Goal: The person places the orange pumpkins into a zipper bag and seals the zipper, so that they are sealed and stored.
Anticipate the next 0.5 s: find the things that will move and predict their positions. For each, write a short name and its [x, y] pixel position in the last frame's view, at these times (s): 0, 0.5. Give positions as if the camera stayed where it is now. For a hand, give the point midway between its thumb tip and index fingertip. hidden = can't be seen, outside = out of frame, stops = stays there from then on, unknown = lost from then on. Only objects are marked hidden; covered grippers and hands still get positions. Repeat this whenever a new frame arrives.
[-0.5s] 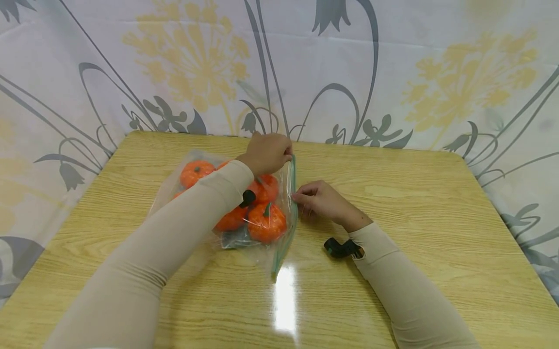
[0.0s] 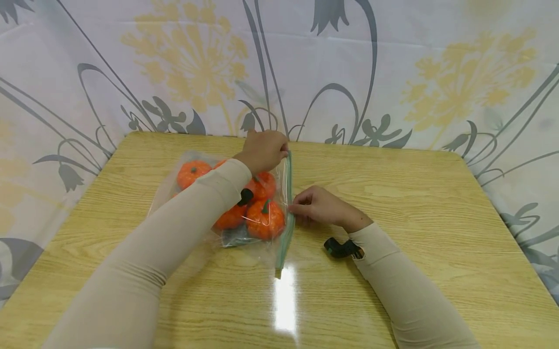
right hand: [294, 213] [297, 229]

